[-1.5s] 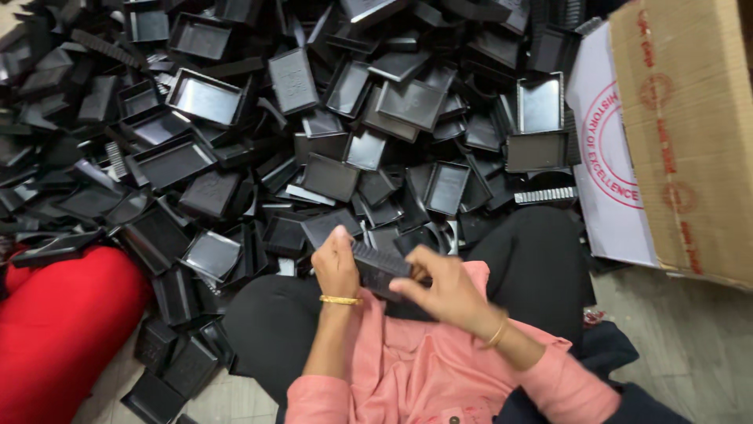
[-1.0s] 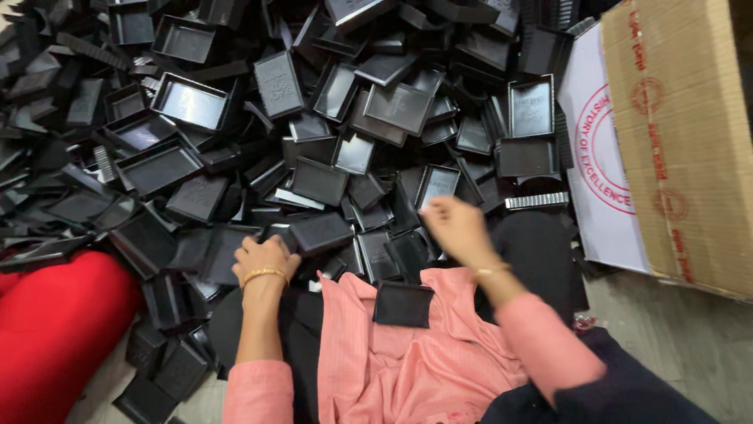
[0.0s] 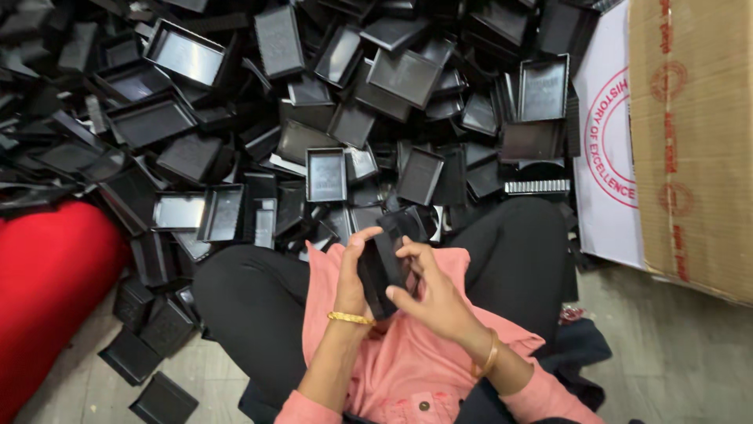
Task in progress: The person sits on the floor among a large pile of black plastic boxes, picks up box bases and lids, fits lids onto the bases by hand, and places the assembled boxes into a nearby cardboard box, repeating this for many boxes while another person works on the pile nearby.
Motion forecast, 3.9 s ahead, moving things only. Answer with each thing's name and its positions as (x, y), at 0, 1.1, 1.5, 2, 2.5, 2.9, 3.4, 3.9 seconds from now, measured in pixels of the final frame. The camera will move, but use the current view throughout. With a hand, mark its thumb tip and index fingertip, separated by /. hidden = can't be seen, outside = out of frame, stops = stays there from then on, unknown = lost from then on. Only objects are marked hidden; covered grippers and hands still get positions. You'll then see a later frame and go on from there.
black plastic box base: (375, 278) (425, 232) hidden hidden hidden hidden hidden hidden
black plastic box lid: (398, 253) (432, 225) hidden hidden hidden hidden hidden hidden
black plastic box base: (326, 174) (326, 174) (334, 221) (358, 268) (377, 274) (382, 267) (395, 264) hidden
black plastic box lid: hidden hidden (404, 233) (415, 233) (404, 251) (399, 257) (393, 279) hidden
left hand: (356, 240)/(377, 231) (359, 221)/(371, 232) (345, 229)/(341, 208) (322, 238)/(352, 222) (348, 238)/(375, 228) (347, 235)/(376, 219) (371, 227)/(357, 249) (391, 166)/(349, 119)
right hand: (392, 294)/(397, 255) (462, 245)/(469, 231) (429, 234)/(431, 222) (442, 244)/(450, 208) (398, 291)/(415, 237) (392, 308)/(407, 255) (411, 294)/(413, 259) (552, 182)/(544, 181)

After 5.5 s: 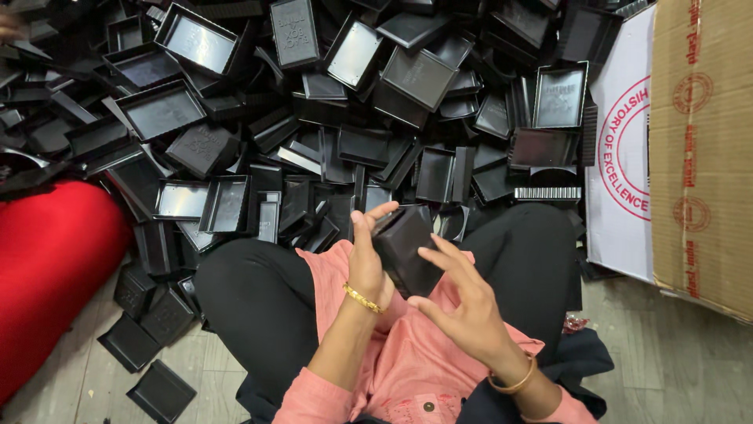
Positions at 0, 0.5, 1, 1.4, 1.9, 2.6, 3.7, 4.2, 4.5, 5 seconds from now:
black plastic box lid: (411, 250) (392, 279) hidden hidden hidden hidden hidden hidden hidden hidden
black plastic box base: (225, 204) (225, 204) (228, 199) (326, 207) (325, 237) (382, 264) hidden hidden hidden hidden
black plastic box lid: hidden (414, 229) (414, 229) (412, 225) (410, 221) (413, 255) hidden hidden hidden hidden
black plastic box base: hidden hidden hidden (280, 185) (280, 185) (280, 185) (286, 185) (308, 227) (376, 252) (386, 263)
black plastic box lid: hidden hidden hidden hidden hidden hidden (419, 232) (417, 230) (402, 255) (399, 263)
left hand: (352, 214)/(394, 207) (335, 221)/(362, 240) (273, 184)/(249, 195) (328, 222)/(315, 213) (306, 227)/(310, 196) (355, 230)/(381, 219) (288, 154)/(264, 147) (296, 221)/(292, 208) (377, 230)/(378, 212) (360, 222)/(384, 211)
right hand: (412, 304)/(424, 252) (414, 304)/(432, 271) (687, 168)/(661, 152) (400, 192)/(428, 148) (382, 238)/(399, 227) (415, 272)/(424, 218) outside/(711, 152) (425, 230)/(434, 218) (396, 280)/(411, 254) (392, 281)/(397, 237)

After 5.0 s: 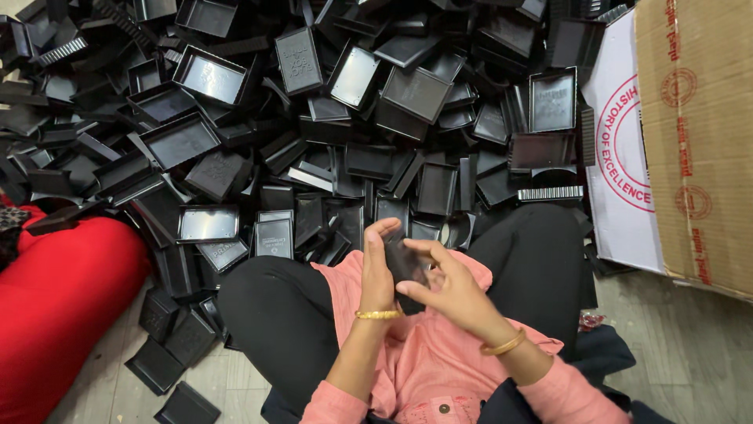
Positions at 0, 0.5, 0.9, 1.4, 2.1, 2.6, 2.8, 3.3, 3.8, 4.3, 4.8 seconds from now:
black plastic box lid: (411, 271) (383, 287) hidden hidden hidden hidden hidden hidden hidden hidden hidden
black plastic box base: hidden (344, 224) (344, 219) (370, 236) (381, 241) (396, 243) (408, 254) (573, 144) hidden hidden hidden
black plastic box lid: (437, 188) (437, 188) (437, 188) (434, 187) (401, 237) (405, 243) (411, 248) (578, 138) hidden hidden hidden
black plastic box base: hidden hidden hidden hidden hidden hidden hidden hidden (334, 232) (377, 234) (392, 234)
black plastic box lid: (541, 151) (541, 151) (541, 151) (541, 151) (541, 151) (541, 151) (541, 151) (527, 152) (514, 154) (432, 188) (410, 238)
left hand: (370, 234)/(392, 222) (340, 235)/(350, 250) (381, 236)/(355, 202) (349, 216)/(354, 199) (351, 203)/(388, 196) (374, 207)/(399, 197) (387, 209)/(385, 221) (355, 217)/(343, 189) (347, 253)/(339, 201) (357, 212)/(373, 199) (372, 201)/(384, 193)
right hand: (405, 289)/(406, 246) (408, 298)/(414, 280) (557, 174)/(545, 168) (432, 201)/(439, 166) (399, 263)/(411, 216) (407, 257)/(407, 220) (422, 244)/(414, 255) (617, 187)/(607, 191) (475, 169)/(522, 112) (416, 216)/(443, 169) (400, 267)/(411, 217)

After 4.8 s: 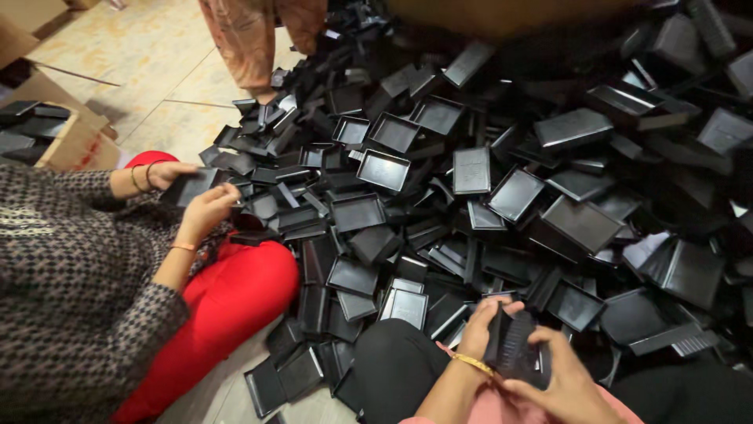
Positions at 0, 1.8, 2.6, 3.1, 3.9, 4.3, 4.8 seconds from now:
black plastic box base: hidden hidden (473, 290) (462, 297) (455, 303) (458, 312) (482, 326)
left hand: (493, 301)/(506, 297) (467, 288)/(481, 293) (477, 291)/(461, 278) (454, 298)/(451, 263) (421, 277)/(446, 261) (422, 285)/(452, 268) (446, 291)/(477, 279)
right hand: (513, 381)/(534, 330) outside (528, 212)/(531, 168) (527, 302)/(546, 252) (608, 195)/(728, 144) (677, 232)/(730, 190) (604, 328)/(612, 275)

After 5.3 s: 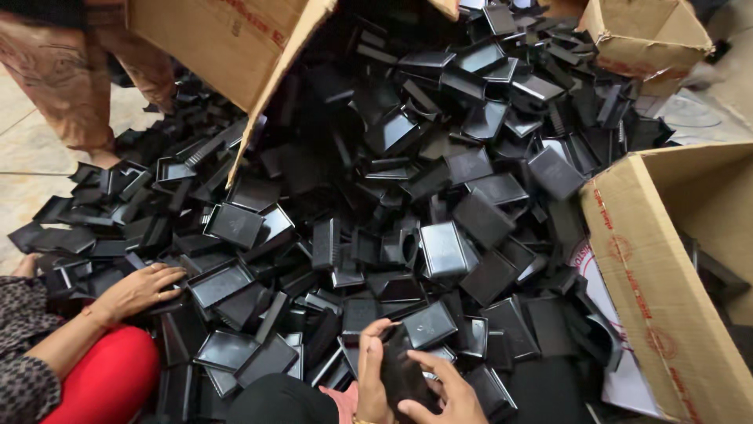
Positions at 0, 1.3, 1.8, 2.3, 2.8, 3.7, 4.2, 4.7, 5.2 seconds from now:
black plastic box base: hidden (353, 354) (379, 379) (393, 374) (384, 353) (416, 390) hidden hidden hidden
black plastic box lid: hidden hidden (432, 349) (411, 359) (388, 351) (420, 381) hidden hidden hidden
black plastic box base: hidden hidden hidden hidden hidden hidden (330, 250) (367, 377) (403, 401)
black plastic box lid: hidden (441, 259) (441, 259) (441, 259) (441, 259) (441, 259) (441, 259) (459, 320) (415, 397)
left hand: (372, 342)/(389, 325) (365, 370)/(356, 333) (371, 406)/(353, 336) (366, 358)/(383, 343) (371, 347)/(378, 346) (362, 375)/(365, 381) (357, 278)/(341, 242) (331, 347)/(357, 334) (373, 359)/(396, 342)
right hand: (402, 404)/(408, 350) (447, 303)/(462, 262) (434, 348)/(437, 303) (398, 381)/(419, 321) (334, 356)/(370, 323) (444, 398)/(449, 379) (466, 285)/(468, 273) (448, 341)/(470, 293) outside/(406, 368)

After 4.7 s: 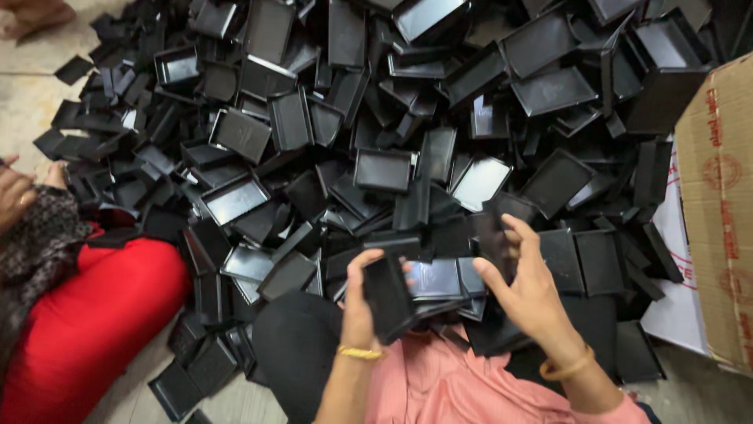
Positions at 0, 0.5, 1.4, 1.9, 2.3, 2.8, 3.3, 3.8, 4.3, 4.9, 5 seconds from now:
black plastic box base: (388, 296) (424, 324) hidden hidden hidden hidden hidden hidden hidden hidden hidden
black plastic box lid: (493, 249) (437, 328) hidden hidden hidden hidden hidden hidden hidden hidden hidden
black plastic box base: hidden hidden (388, 162) (421, 307) (428, 319) (440, 323) (442, 307) (454, 312) hidden hidden hidden
black plastic box lid: hidden hidden hidden (445, 299) (458, 325) (461, 300) (451, 307) (452, 323) hidden hidden hidden
left hand: (352, 266)/(380, 253) (394, 286)/(420, 268) (390, 161)/(373, 152) (416, 304)/(412, 260) (419, 292)/(419, 273) (430, 297)/(432, 275) (445, 294)/(447, 276) (441, 291)/(419, 294) (338, 208)/(333, 200) (289, 145)/(287, 132) (294, 148)/(293, 138)
right hand: (476, 266)/(508, 217) (423, 348)/(429, 290) (560, 281)/(556, 262) (436, 341)/(456, 265) (462, 338)/(462, 301) (459, 333)/(474, 277) (450, 323)/(451, 278) (457, 323)/(460, 294) (620, 280)/(624, 246) (483, 240)/(475, 220) (476, 256)/(477, 225)

